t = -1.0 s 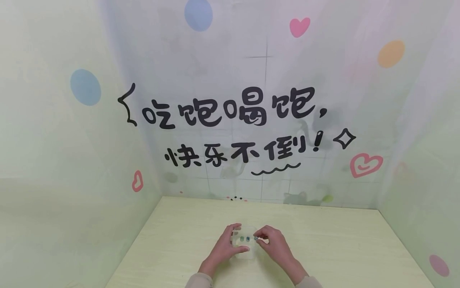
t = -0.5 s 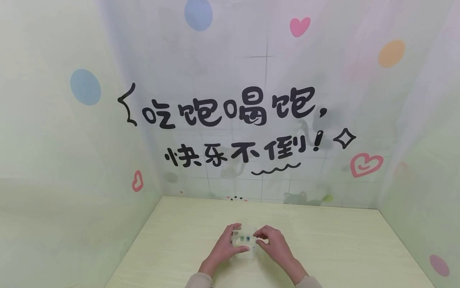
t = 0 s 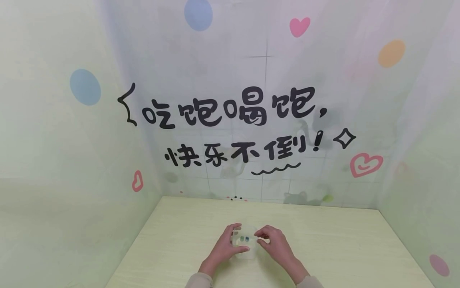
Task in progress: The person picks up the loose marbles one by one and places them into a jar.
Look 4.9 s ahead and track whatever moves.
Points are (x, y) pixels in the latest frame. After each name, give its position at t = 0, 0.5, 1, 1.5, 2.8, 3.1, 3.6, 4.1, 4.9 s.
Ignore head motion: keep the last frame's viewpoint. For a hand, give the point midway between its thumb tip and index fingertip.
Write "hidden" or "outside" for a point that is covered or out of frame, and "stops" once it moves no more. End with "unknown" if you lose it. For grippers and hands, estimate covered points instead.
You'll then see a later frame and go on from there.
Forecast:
right hand: (250, 237) (254, 234) (258, 231) (264, 225) (273, 231) stops

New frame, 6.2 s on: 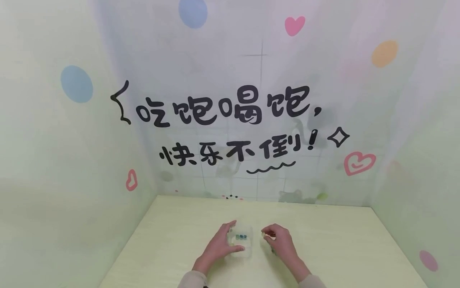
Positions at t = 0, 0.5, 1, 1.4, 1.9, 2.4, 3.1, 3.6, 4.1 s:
yellow-green glass marble: (264, 234) (260, 234) (258, 234) (254, 234) (252, 237) (250, 237) hidden hidden hidden
right hand: (257, 234) (253, 234) (251, 233) (248, 234) (246, 236) (245, 237) (247, 237) (252, 239) (258, 240)

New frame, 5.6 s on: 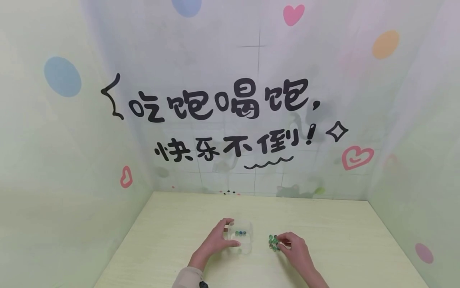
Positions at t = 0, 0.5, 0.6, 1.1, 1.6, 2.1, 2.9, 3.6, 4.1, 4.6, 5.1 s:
dark teal glass marble: (279, 245) (278, 245) (278, 245) (278, 246) (279, 247) (278, 249) (278, 248) (276, 244) (274, 241) (268, 239) (261, 236)
right hand: (270, 242) (273, 245) (273, 245) (273, 247) (273, 249) (273, 251) (273, 250) (270, 245) (267, 241) (260, 238) (254, 235)

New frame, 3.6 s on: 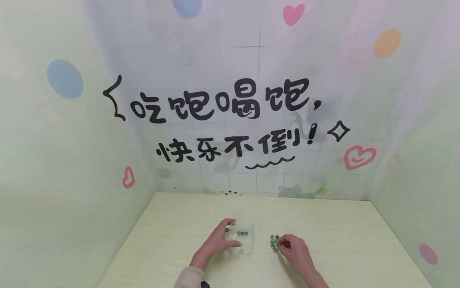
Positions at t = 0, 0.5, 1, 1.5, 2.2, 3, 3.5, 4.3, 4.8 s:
dark teal glass marble: (277, 244) (275, 241) (269, 239) (263, 236) (255, 236) (250, 237) (241, 251) stops
right hand: (272, 245) (268, 242) (262, 238) (256, 235) (248, 235) (244, 237) (248, 236) (261, 238) (267, 238)

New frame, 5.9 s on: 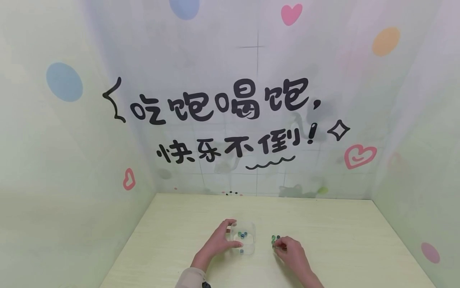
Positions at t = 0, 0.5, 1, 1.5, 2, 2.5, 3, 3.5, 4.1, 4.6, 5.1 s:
green glass marble: (275, 247) (275, 248) (275, 250) (275, 251) (274, 249) (274, 247) (274, 246) (272, 244) (270, 242) (268, 239) (266, 238)
right hand: (268, 248) (268, 250) (269, 252) (269, 252) (269, 251) (269, 249) (267, 248) (266, 245) (262, 241) (261, 240) (259, 238)

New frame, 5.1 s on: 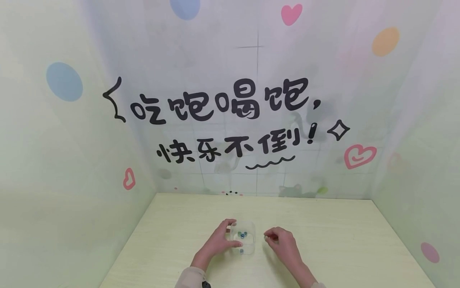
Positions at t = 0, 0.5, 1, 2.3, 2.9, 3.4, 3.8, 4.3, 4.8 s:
green glass marble: (266, 238) (264, 236) (260, 235) (254, 237) (253, 237) (252, 237) (252, 237) (247, 243) (242, 248)
right hand: (259, 237) (256, 236) (252, 235) (246, 235) (245, 236) (244, 237) (245, 238) (247, 237) (253, 234)

